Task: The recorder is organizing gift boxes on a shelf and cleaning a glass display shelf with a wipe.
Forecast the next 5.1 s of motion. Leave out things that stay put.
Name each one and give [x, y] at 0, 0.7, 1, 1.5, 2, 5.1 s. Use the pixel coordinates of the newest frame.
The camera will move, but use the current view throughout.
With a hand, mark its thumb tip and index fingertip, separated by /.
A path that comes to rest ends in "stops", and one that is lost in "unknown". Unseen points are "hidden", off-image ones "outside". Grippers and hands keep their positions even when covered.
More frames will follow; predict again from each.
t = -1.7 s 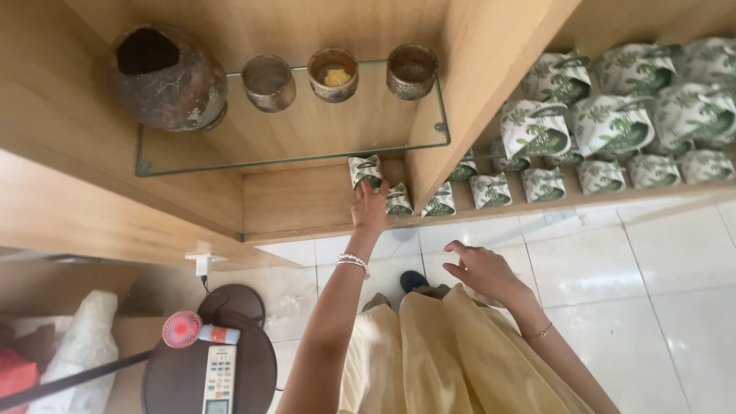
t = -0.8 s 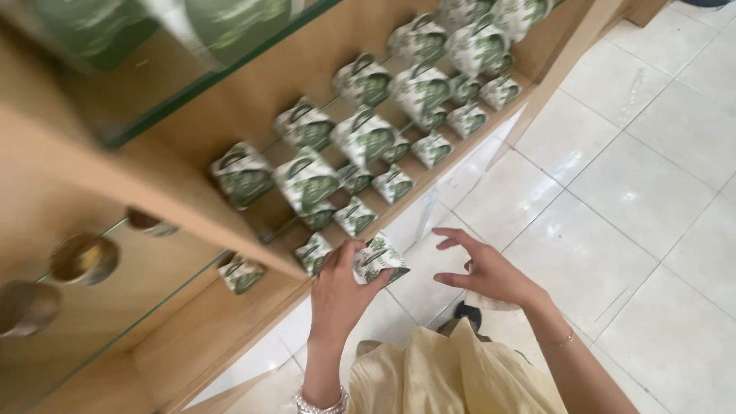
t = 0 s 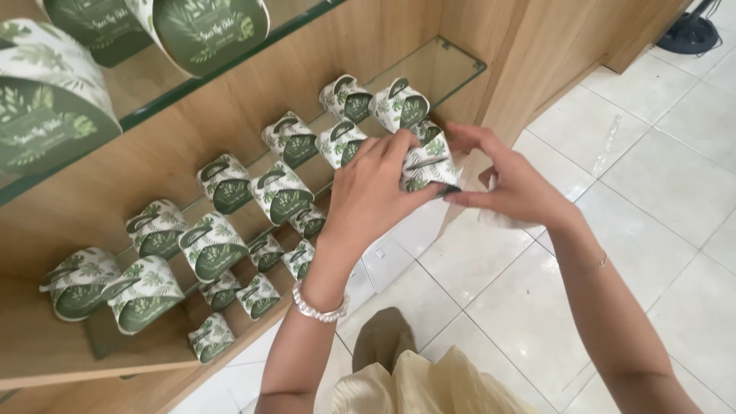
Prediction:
leaf-patterned gift box: [429, 167] [412, 73] [398, 80] [383, 93] [386, 100] hidden
white wipe: [501, 214] [481, 106] [466, 99] [449, 101] [450, 104] [128, 405]
left hand: [438, 188]/[412, 150] [415, 118]/[374, 65] [409, 158]/[382, 106] [394, 163]/[381, 120] [396, 164]/[384, 119] outside
right hand: [449, 201]/[448, 127] [431, 97]/[432, 35] [419, 97]/[411, 48] [407, 106]/[392, 63] [411, 113]/[393, 76] [122, 403]/[111, 408]

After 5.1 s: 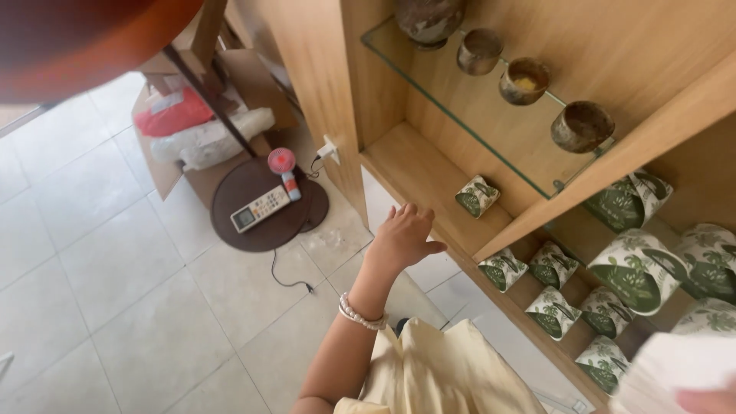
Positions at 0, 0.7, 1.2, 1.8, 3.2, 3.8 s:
leaf-patterned gift box: [477, 195] [477, 195] [484, 215] [477, 212] outside outside
white wipe: [679, 370] hidden hidden [441, 318] outside outside
left hand: [443, 249]/[430, 218] [428, 220]/[436, 187] [463, 230]/[491, 201] [462, 229]/[477, 200] outside outside
right hand: [676, 362]/[664, 349] [449, 226]/[452, 217] [450, 254]/[458, 254] [461, 285]/[455, 284] outside outside

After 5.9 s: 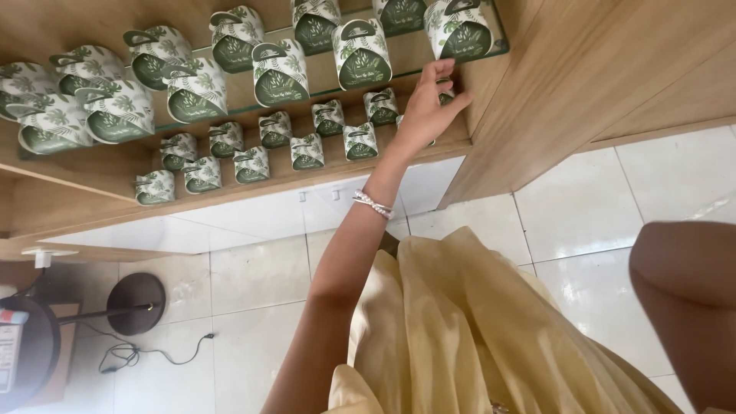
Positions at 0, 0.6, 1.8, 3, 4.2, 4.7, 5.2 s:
leaf-patterned gift box: [459, 29] [451, 33] [594, 33] hidden hidden hidden hidden
white wipe: hidden [519, 70] [357, 216] [154, 214] [215, 181] [168, 189] [127, 194]
left hand: [470, 96]/[449, 62] [464, 99]/[442, 69] [360, 227]/[359, 212] [159, 268]/[157, 262] [136, 274]/[141, 262] [116, 279]/[120, 269] [118, 268]/[120, 261]

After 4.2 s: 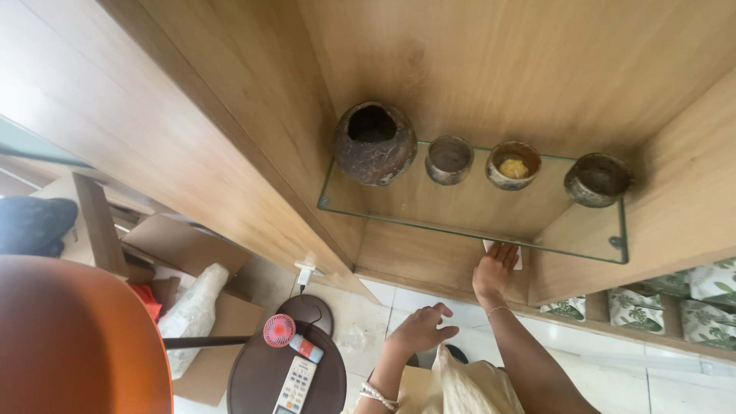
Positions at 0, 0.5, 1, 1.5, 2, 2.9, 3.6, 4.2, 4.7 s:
white wipe: [503, 252] [456, 240] [410, 225] [427, 248] [510, 270] [445, 274] [532, 240] [434, 225] [402, 215]
left hand: [458, 331]/[449, 315] [438, 326]/[429, 312] [436, 314]/[427, 302] [450, 326]/[442, 310] [471, 329]/[462, 313] [434, 313]/[427, 299] [451, 319]/[443, 305] [426, 343]/[416, 330] [414, 351]/[403, 338]
right hand: [485, 260]/[501, 237] [443, 248]/[453, 230] [403, 238]/[403, 219] [434, 268]/[413, 254] [499, 287]/[498, 258] [448, 296]/[428, 279] [519, 250]/[529, 233] [434, 239]/[427, 221] [399, 237]/[390, 216]

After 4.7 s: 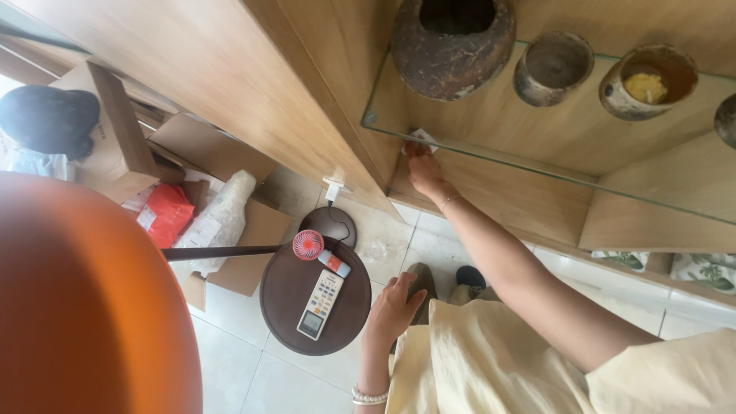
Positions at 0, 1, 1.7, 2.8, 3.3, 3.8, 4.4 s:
white wipe: [421, 141] [553, 241] [559, 173] [559, 201] [552, 207] [448, 151] [426, 187]
left hand: [424, 292]/[412, 277] [485, 270]/[480, 251] [488, 274]/[480, 254] [493, 275]/[487, 253] [488, 280]/[480, 259] [429, 294]/[417, 274] [452, 279]/[443, 259]
right hand: [416, 167]/[408, 142] [547, 267]/[541, 237] [556, 184]/[553, 165] [541, 202]/[565, 195] [541, 217]/[549, 197] [441, 161]/[443, 143] [435, 206]/[413, 193]

